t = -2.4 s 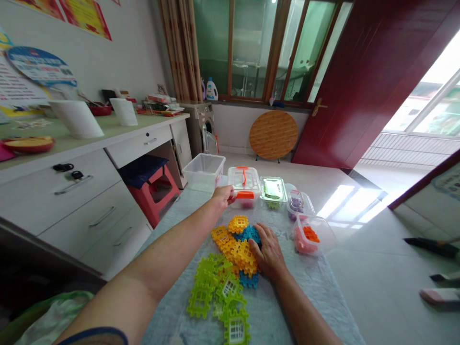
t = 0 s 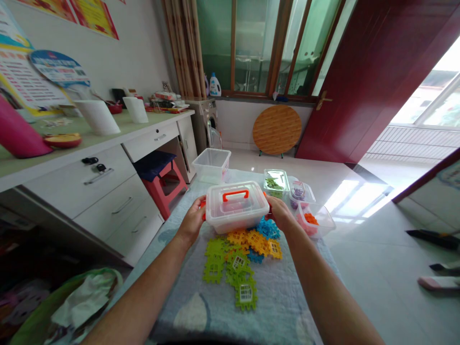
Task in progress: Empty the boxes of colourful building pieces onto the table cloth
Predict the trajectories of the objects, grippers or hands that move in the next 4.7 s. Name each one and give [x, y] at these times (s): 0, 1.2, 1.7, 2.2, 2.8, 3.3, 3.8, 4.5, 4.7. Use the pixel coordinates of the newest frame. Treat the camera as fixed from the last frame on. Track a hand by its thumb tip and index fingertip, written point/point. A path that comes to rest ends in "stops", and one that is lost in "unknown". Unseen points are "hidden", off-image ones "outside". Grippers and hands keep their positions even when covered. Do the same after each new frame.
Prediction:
clear plastic box with orange latches: [236, 214] [238, 209] [226, 210] [213, 213] [210, 200] [198, 193] [230, 222] [234, 240] [233, 240]
clear lid with orange handle: [236, 199] [295, 193] [299, 214] [303, 233] [302, 233] [301, 233] [278, 232] [236, 229] [235, 230]
red and purple building pieces: [236, 222] [234, 209] [227, 210] [212, 214] [231, 236] stops
left hand: [213, 203]/[211, 197] [214, 201]/[208, 197] [202, 208]/[197, 199] [202, 228]/[193, 225] [205, 232]/[200, 235] [183, 212]/[165, 213] [197, 214]/[191, 212] [196, 217]/[205, 221] [200, 220]/[208, 217]
right hand: [263, 196]/[263, 204] [289, 206]/[289, 201] unknown

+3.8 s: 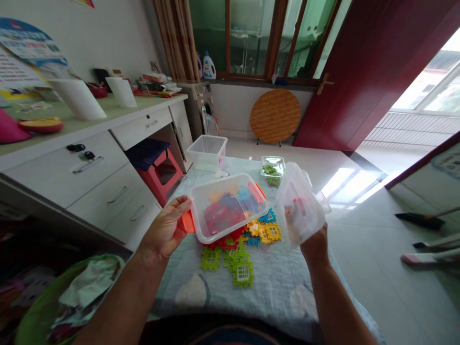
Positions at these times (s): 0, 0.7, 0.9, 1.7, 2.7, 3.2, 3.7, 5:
clear plastic box with orange latches: [226, 207] [231, 224] [230, 225] [235, 226] [238, 194] [234, 155] stops
clear lid with orange handle: [274, 216] [232, 214] [231, 215] [236, 218] [236, 180] [234, 144] stops
left hand: [192, 201]/[186, 198] [191, 204]/[201, 207] [195, 206]/[204, 203] [205, 216]/[207, 207] [203, 182]/[204, 179] [233, 158]/[229, 160] [240, 155]/[232, 157] [241, 155]/[236, 158]

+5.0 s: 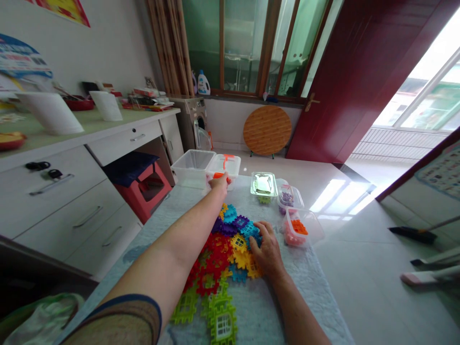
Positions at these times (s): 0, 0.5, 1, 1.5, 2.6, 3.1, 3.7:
clear clamshell box of green pieces: [264, 188] [264, 188] [262, 190] [232, 221] [219, 242] stops
left hand: [229, 172]/[224, 175] [255, 200]/[253, 186] [251, 181]/[251, 182] [213, 207]/[214, 200] [199, 242]/[194, 229] [197, 238]/[194, 223] [203, 240]/[198, 227]
right hand: [253, 238]/[252, 225] [253, 235]/[252, 227] [253, 237]/[252, 227] [273, 223]/[267, 217] [252, 235]/[251, 224] [253, 234]/[253, 226] [254, 234]/[255, 229]

